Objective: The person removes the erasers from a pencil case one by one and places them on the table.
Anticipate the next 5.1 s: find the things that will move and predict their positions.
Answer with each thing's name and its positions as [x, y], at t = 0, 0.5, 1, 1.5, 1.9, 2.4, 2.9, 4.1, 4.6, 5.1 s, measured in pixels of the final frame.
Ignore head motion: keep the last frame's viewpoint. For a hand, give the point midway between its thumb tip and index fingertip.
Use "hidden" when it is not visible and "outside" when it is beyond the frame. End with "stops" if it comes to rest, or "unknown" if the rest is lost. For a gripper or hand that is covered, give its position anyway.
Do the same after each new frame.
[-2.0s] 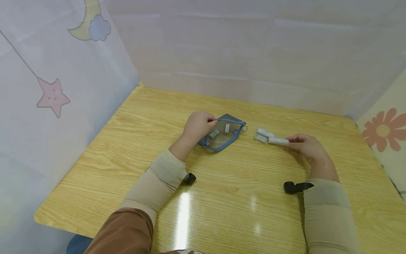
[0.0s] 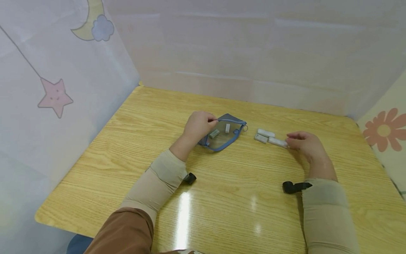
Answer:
right hand: [292, 137] [277, 133] [262, 130] [248, 130] [242, 132] [238, 133] [236, 133] [229, 135] [234, 131] [232, 130]

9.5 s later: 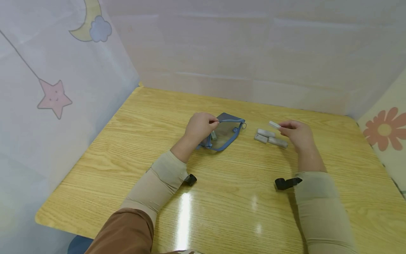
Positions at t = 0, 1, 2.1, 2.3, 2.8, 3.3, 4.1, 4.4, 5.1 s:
small white eraser: [275, 126] [284, 135] [281, 138] stops
right hand: [284, 126] [293, 136] [290, 135] [290, 131] [276, 128] [261, 127] [240, 130] [232, 133] [223, 135]

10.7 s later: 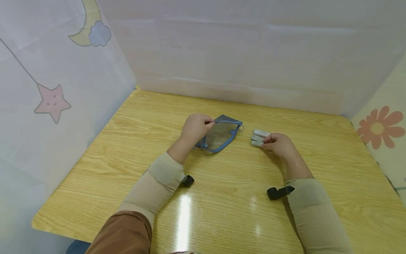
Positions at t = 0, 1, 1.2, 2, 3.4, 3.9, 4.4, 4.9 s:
right hand: [267, 144] [267, 146] [267, 146] [258, 138] [238, 138] [229, 140] [224, 140] [218, 140]

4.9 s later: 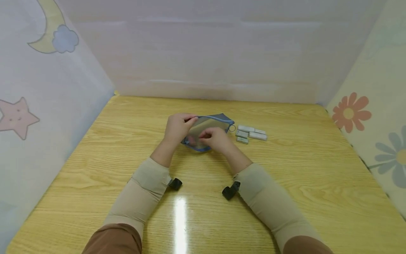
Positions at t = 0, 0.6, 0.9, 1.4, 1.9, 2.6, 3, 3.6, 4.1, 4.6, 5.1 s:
pink eraser: [192, 140] [192, 140] [193, 140] [192, 140] [193, 141] [196, 141] [197, 141] [204, 137] [212, 136] [228, 132] [248, 129]
right hand: [203, 140] [198, 141] [197, 142] [195, 141] [196, 141] [199, 141] [200, 140] [208, 137] [217, 137] [233, 133] [253, 129]

